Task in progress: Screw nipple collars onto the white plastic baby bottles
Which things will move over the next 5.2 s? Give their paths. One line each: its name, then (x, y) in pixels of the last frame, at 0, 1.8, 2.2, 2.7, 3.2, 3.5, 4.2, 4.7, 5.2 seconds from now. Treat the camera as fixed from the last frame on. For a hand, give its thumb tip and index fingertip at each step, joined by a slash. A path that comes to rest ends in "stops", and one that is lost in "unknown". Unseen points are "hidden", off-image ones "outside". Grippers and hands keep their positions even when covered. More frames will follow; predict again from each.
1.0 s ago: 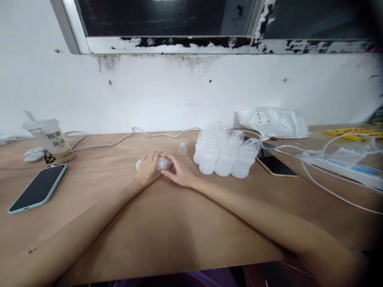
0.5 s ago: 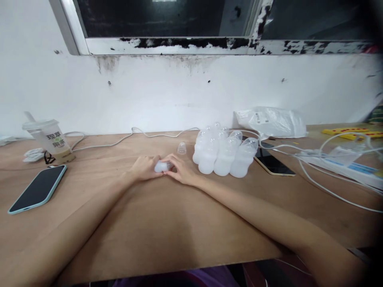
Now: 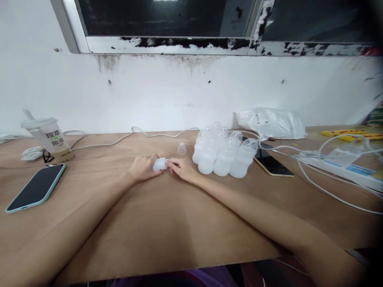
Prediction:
white baby bottle: (153, 165) (138, 144) stops
white baby bottle: (207, 160) (207, 160) (207, 160) (207, 160) (207, 160) (207, 160) (188, 161) (163, 161) (157, 161)
clear dome cap: (212, 142) (212, 142) (212, 142) (212, 142) (212, 142) (212, 142) (190, 144) (173, 145) (170, 137)
translucent screw collar: (163, 163) (165, 151) (161, 155) (160, 153) (161, 152) (161, 150) hidden hidden hidden
clear silicone nipple: (169, 163) (168, 150) (163, 152) (166, 152) stops
left hand: (163, 170)/(158, 159) (139, 144)/(130, 136) (165, 157)/(163, 149) (161, 154)/(162, 147) (160, 154)/(161, 147) (161, 154)/(159, 146) (178, 146)/(179, 135) (176, 153)/(173, 149) (169, 145)/(164, 141)
right hand: (168, 162)/(171, 171) (168, 149)/(169, 147) (163, 150)/(162, 151) (169, 152)/(169, 147) (168, 152)/(169, 148) (174, 139)/(172, 131) (192, 151)/(193, 146) (173, 150)/(174, 146) (172, 141)/(171, 132)

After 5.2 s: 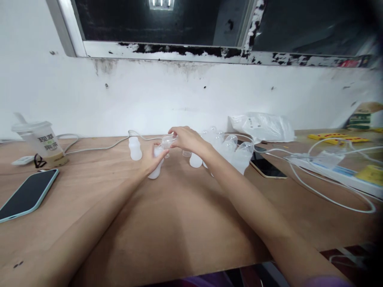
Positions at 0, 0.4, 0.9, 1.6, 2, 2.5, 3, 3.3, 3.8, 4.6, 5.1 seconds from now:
white baby bottle: (156, 165) (154, 165) (155, 165) (165, 172) (161, 174) (162, 169) (151, 154) (149, 153) (146, 151) (142, 150) (141, 147)
clear dome cap: (168, 141) (176, 149) (178, 149) (184, 150) stops
translucent screw collar: (159, 151) (156, 150) (157, 150) (176, 170) (174, 170) (173, 165) (174, 170) (173, 173) (173, 172) (174, 172) (168, 169)
clear silicone nipple: (162, 145) (159, 144) (160, 145) hidden hidden (178, 162) (176, 169) hidden hidden (175, 168) (169, 165)
left hand: (167, 149)/(162, 144) (165, 148)/(161, 150) (166, 149)/(162, 150) (179, 180)/(169, 164) (172, 184)/(175, 166) (172, 177)/(170, 163) (158, 157)/(153, 143) (153, 155)/(150, 141) (151, 152)/(149, 138) (144, 152)/(143, 138) (162, 156)/(163, 142)
right hand: (170, 145)/(168, 136) (178, 152)/(176, 144) unknown

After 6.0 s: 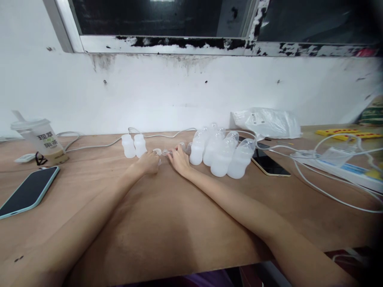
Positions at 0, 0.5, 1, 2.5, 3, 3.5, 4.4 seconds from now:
white baby bottle: (197, 152) (197, 152) (197, 152) (197, 152) (195, 155) (160, 164) (148, 163)
clear dome cap: (200, 136) (200, 136) (200, 136) (200, 136) (189, 147) (178, 159) (186, 158)
translucent screw collar: (159, 162) (149, 155) (147, 153) stops
translucent screw collar: hidden hidden hidden hidden hidden (169, 161) (157, 152)
left hand: (156, 165)/(157, 162) (149, 158)/(150, 157) (149, 156)/(150, 154) (125, 144)/(116, 139) (127, 146)/(119, 140) (174, 160)/(170, 155) (164, 155)/(155, 156)
right hand: (169, 154)/(171, 152) (174, 151)/(173, 146) (159, 157)/(155, 150) (179, 157)/(173, 146) (193, 140)/(196, 132) (173, 158)/(174, 157) (184, 163)/(186, 151)

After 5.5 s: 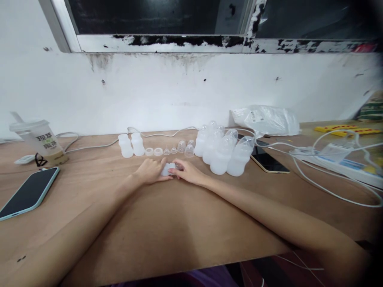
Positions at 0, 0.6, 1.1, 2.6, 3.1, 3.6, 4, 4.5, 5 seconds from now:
white baby bottle: (159, 171) (157, 166) (142, 174) (123, 153) stops
translucent screw collar: (172, 168) (170, 164) (170, 163) (161, 165) (164, 161) (163, 161) (158, 159) stops
clear silicone nipple: (178, 167) (176, 163) (175, 163) (163, 163) (168, 158) (171, 159) (169, 156) stops
left hand: (173, 177)/(165, 164) (170, 175)/(163, 160) (153, 173)/(152, 163) (164, 172)/(164, 158) (166, 164)/(163, 158) (163, 163)/(160, 158) (158, 163)/(158, 157) stops
right hand: (169, 170)/(172, 171) (178, 166)/(174, 162) (178, 168)/(171, 170) (160, 166)/(161, 163) (166, 155)/(168, 159) (173, 152)/(173, 156) (171, 158)/(169, 154) (172, 159)/(167, 151) (173, 158)/(169, 149)

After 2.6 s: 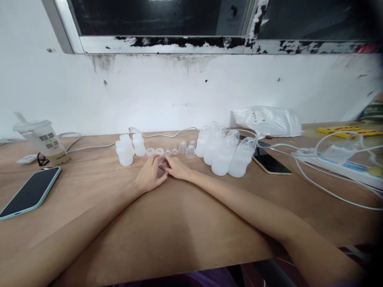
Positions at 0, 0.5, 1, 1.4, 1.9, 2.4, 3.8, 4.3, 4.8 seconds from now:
white baby bottle: (222, 160) (222, 160) (222, 160) (222, 160) (222, 160) (222, 160) (220, 163) (155, 173) (154, 169)
clear dome cap: (230, 140) (230, 140) (230, 140) (230, 140) (230, 140) (230, 140) hidden (176, 165) (180, 163)
translucent screw collar: (162, 165) (165, 161) (164, 161) (159, 159) stops
clear silicone nipple: (165, 163) (169, 158) (173, 160) (170, 156) stops
left hand: (165, 172)/(165, 159) (167, 164)/(164, 158) (164, 164)/(161, 158) (159, 163)/(159, 157) (158, 162)/(157, 155) (158, 161)/(158, 155) (161, 158)/(159, 150) (171, 172)/(169, 164) (177, 172)/(173, 157)
right hand: (161, 166)/(162, 163) (168, 156)/(169, 160) (174, 153)/(174, 157) (172, 159)/(170, 155) (173, 159)/(168, 152) (174, 159)/(171, 150) (211, 151)/(220, 136) (173, 161)/(171, 161) (177, 162)/(177, 157)

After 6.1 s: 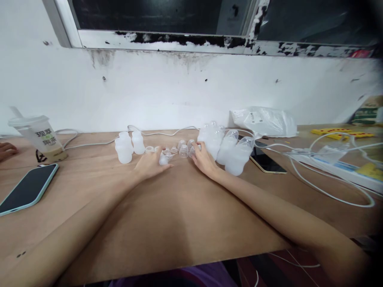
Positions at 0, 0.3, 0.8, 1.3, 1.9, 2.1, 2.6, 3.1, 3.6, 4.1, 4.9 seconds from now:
white baby bottle: (153, 164) (154, 167) (157, 170) (158, 167) (149, 175) (143, 178) (143, 152) (139, 150) stops
translucent screw collar: (164, 159) (170, 164) (170, 167) (169, 164) (168, 169) (171, 168) (170, 171) (171, 171) (171, 171) (169, 166) (150, 163)
clear silicone nipple: (171, 155) (175, 162) (176, 166) (175, 164) (174, 167) (177, 166) (171, 166) (172, 166) (173, 167) (171, 163) (179, 155)
left hand: (172, 165)/(165, 149) (174, 170)/(170, 155) (173, 177)/(164, 163) (172, 175)/(162, 163) (167, 178)/(165, 172) (163, 174)/(160, 181) (153, 148)/(145, 142) (144, 144)/(138, 138) (145, 142)/(143, 134) (175, 172)/(172, 166) (148, 166)/(149, 167)
right hand: (194, 154)/(191, 144) (176, 160)/(174, 157) (169, 171)/(169, 164) (174, 163)/(174, 169) (176, 169)/(171, 170) (179, 166)/(174, 169) (178, 169)/(168, 168) (177, 170)/(167, 167) (172, 169)/(168, 168) (172, 164)/(168, 163) (179, 158)/(177, 151)

